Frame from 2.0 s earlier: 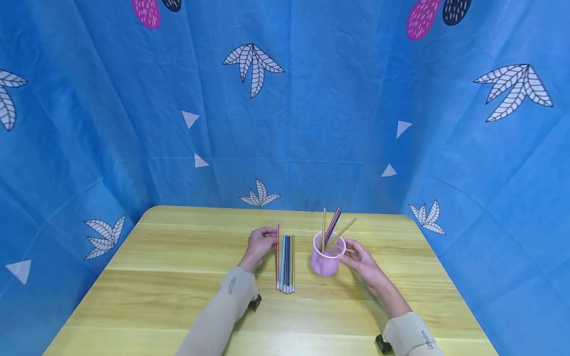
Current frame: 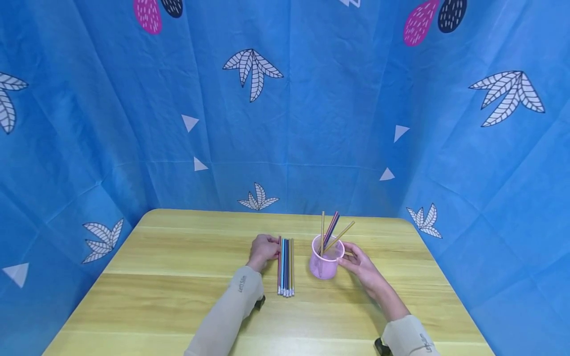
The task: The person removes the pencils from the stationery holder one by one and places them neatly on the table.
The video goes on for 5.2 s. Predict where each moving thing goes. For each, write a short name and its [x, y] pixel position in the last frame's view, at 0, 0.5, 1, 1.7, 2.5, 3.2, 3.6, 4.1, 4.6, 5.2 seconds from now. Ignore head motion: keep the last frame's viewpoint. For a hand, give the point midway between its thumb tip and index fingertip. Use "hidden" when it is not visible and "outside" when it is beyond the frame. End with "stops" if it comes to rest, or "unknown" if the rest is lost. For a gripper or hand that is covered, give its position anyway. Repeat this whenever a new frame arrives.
yellow pencil: [322, 232] [322, 232] [322, 232] [322, 232] [320, 233] [315, 228] [312, 226] [307, 222] [296, 217] [277, 220]
left hand: [283, 245] [283, 245] [278, 243] [302, 229] [322, 226] [317, 220] [313, 216] [306, 209] [293, 204] [274, 205]

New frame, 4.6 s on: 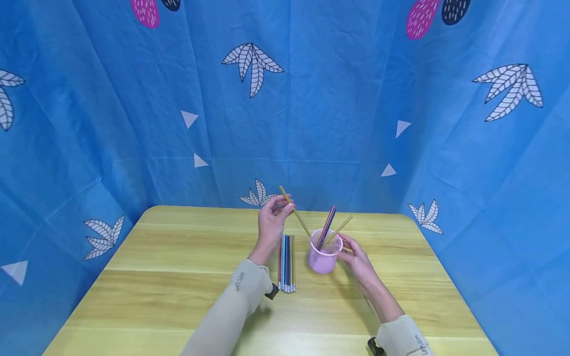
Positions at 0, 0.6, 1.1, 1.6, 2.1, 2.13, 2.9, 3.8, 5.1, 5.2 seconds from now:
yellow pencil: [297, 214] [279, 217] [265, 227] [261, 235] [264, 243] [265, 244] [270, 255] [277, 257] [280, 260] [280, 260]
left hand: [294, 201] [275, 202] [263, 210] [261, 218] [265, 225] [265, 225] [273, 236] [278, 239] [281, 244] [281, 244]

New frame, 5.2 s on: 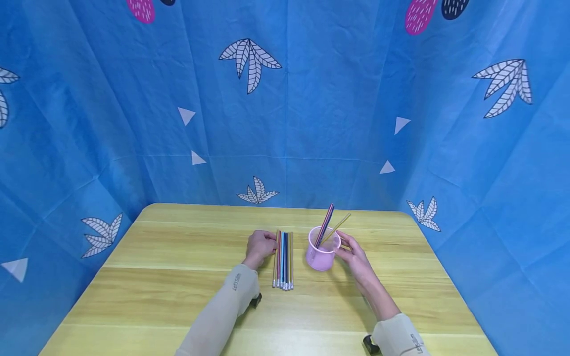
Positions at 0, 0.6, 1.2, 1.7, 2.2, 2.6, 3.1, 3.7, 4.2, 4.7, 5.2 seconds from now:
red striped pencil: [323, 223] [323, 223] [323, 223] [323, 223] [323, 223] [323, 224] [319, 221] [314, 215] [311, 210] [304, 206] [288, 204]
left hand: [280, 242] [279, 241] [280, 236] [306, 218] [322, 218] [327, 222] [322, 216] [317, 207] [312, 201] [304, 197] [287, 196]

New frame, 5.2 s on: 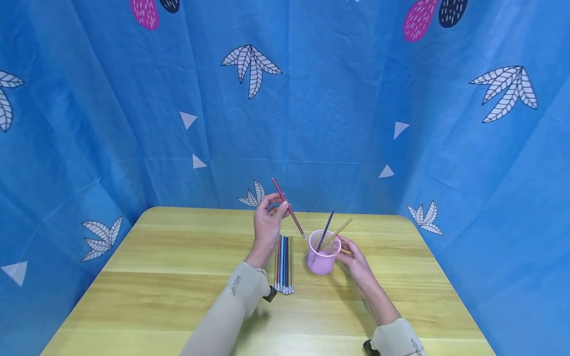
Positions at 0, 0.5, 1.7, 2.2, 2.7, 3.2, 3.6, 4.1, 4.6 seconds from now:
red striped pencil: [289, 208] [272, 216] [264, 238] [267, 246] [269, 252] [271, 256] [272, 258] stops
left hand: [288, 199] [271, 207] [265, 226] [270, 232] [273, 238] [273, 242] [276, 244] stops

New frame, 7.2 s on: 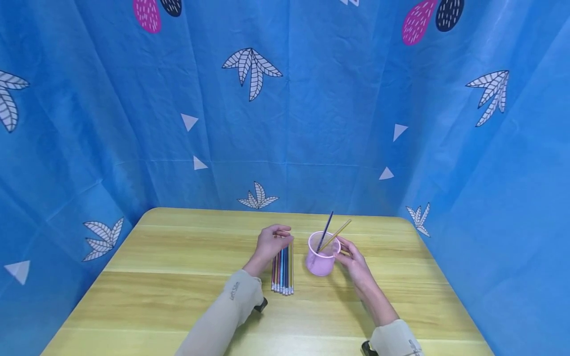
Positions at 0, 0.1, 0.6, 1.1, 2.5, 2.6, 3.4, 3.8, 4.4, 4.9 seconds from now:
dark blue pencil: [325, 231] [325, 231] [325, 231] [325, 231] [325, 230] [324, 229] [311, 214] [296, 212] [282, 219] [271, 234]
left hand: [293, 233] [298, 231] [315, 226] [326, 223] [330, 220] [329, 218] [313, 202] [297, 199] [280, 204] [272, 217]

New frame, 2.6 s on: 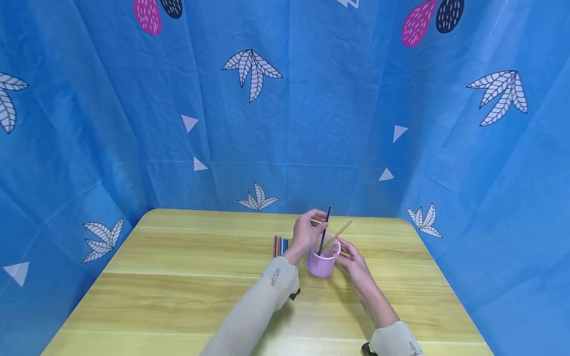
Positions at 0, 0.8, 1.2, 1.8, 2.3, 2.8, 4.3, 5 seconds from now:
dark blue pencil: [324, 230] [311, 215] [296, 213] [282, 220] [271, 235] [267, 246] [270, 259] [271, 262]
left hand: [329, 220] [313, 203] [297, 200] [280, 205] [272, 218] [269, 228] [273, 242] [275, 245]

